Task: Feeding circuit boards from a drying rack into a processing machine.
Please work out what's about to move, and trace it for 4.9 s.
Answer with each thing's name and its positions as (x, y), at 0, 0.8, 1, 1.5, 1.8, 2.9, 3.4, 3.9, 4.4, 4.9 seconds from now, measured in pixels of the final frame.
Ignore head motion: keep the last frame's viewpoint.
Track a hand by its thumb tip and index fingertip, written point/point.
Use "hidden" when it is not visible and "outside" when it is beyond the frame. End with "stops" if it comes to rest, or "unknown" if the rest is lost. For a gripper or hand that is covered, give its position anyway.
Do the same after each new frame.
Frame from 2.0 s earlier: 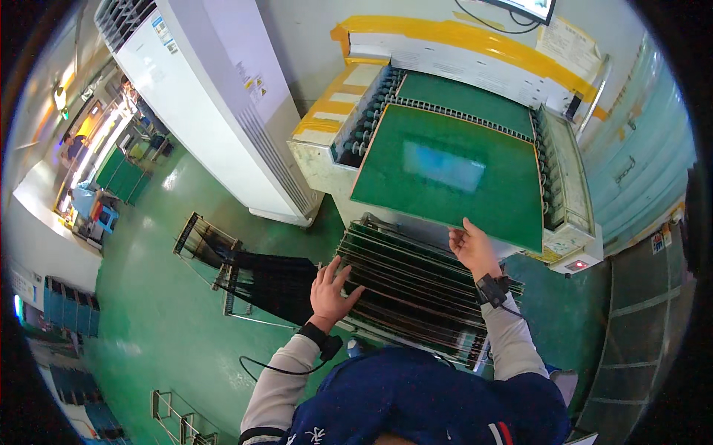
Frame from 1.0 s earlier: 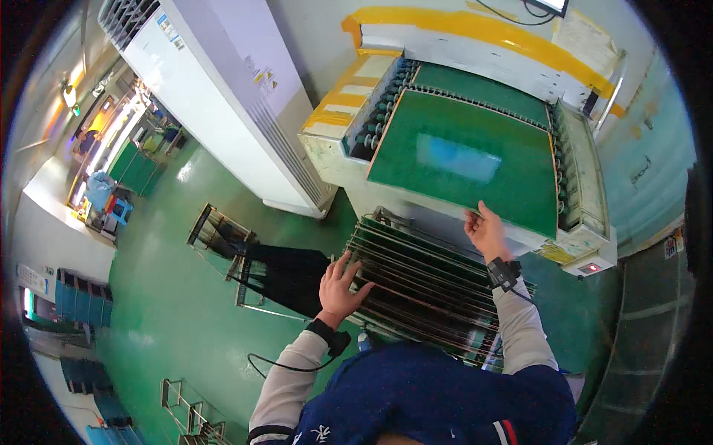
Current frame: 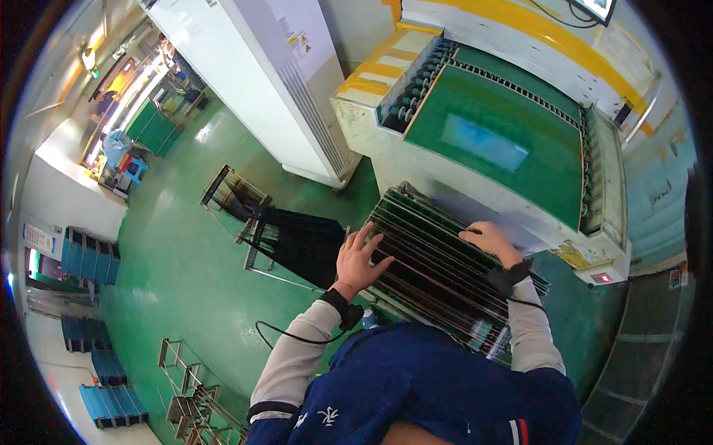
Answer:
right hand: (461, 233)/(468, 234) (464, 230)/(477, 228) stops

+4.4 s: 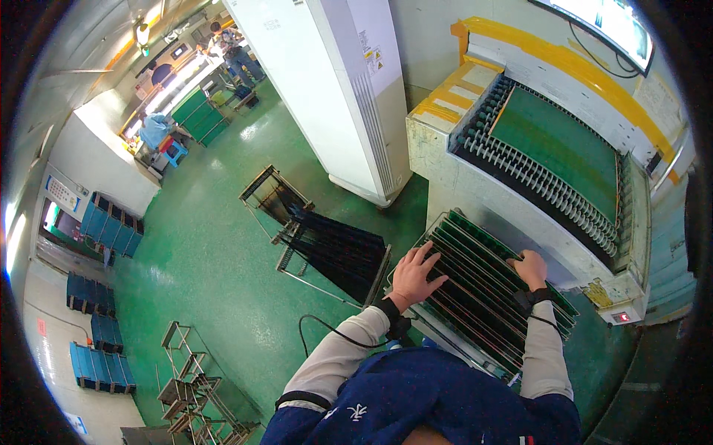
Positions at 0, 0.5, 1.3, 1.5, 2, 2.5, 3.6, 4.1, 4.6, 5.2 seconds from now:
green circuit board: (513, 258) (513, 258) (513, 258) (513, 258) (513, 258) (515, 255) (599, 154) (555, 200) (550, 196) (553, 191)
right hand: (509, 262)/(521, 259) (508, 262)/(521, 262) (508, 261)/(522, 259) (507, 260)/(521, 258) (507, 259)/(521, 258) (505, 261)/(517, 258) (624, 240)/(623, 235) (558, 249)/(555, 252) (544, 249)/(538, 252) (546, 240)/(541, 243)

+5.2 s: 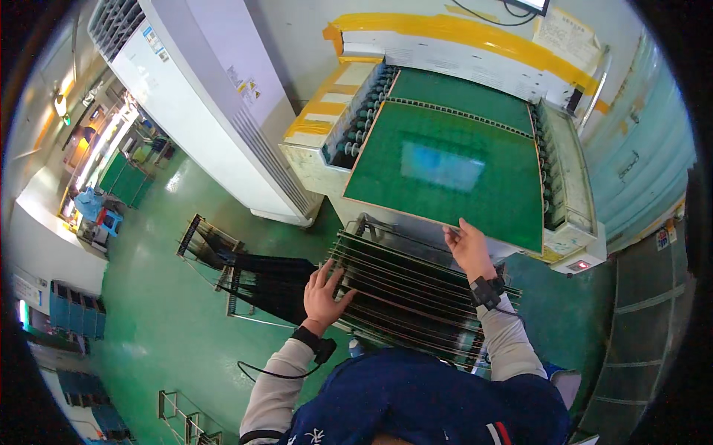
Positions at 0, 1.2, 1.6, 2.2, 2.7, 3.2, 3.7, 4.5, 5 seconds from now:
green circuit board: (451, 169) (450, 159) (449, 156) (448, 153) (430, 146) stops
right hand: (462, 219)/(458, 223) (461, 207)/(456, 211) (461, 206)/(455, 210) (462, 202)/(451, 207) (416, 258)/(423, 259) (424, 247)/(437, 251) (421, 250)/(437, 251) (428, 249)/(445, 249) (429, 247)/(444, 247)

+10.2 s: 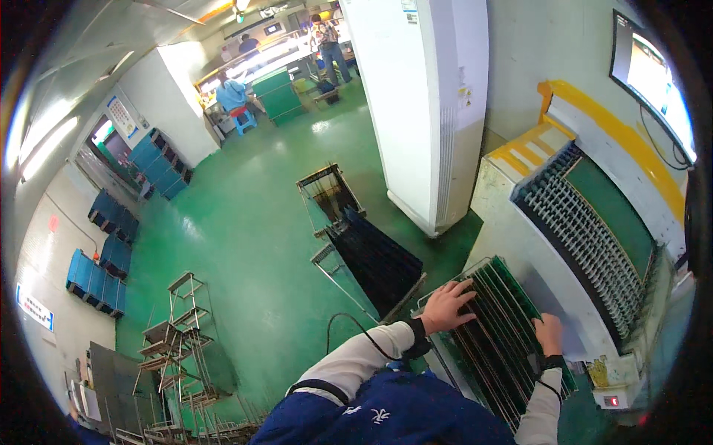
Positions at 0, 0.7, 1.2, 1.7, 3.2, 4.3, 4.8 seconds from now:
green circuit board: (535, 319) (614, 256) (600, 258) (598, 265) (610, 253) (612, 232) (612, 232)
right hand: (533, 320)/(541, 324) (642, 314)/(643, 310) (596, 315)/(596, 313) (570, 312)/(566, 313) (575, 295)/(569, 298) (521, 323)/(523, 325) (523, 318)/(524, 327)

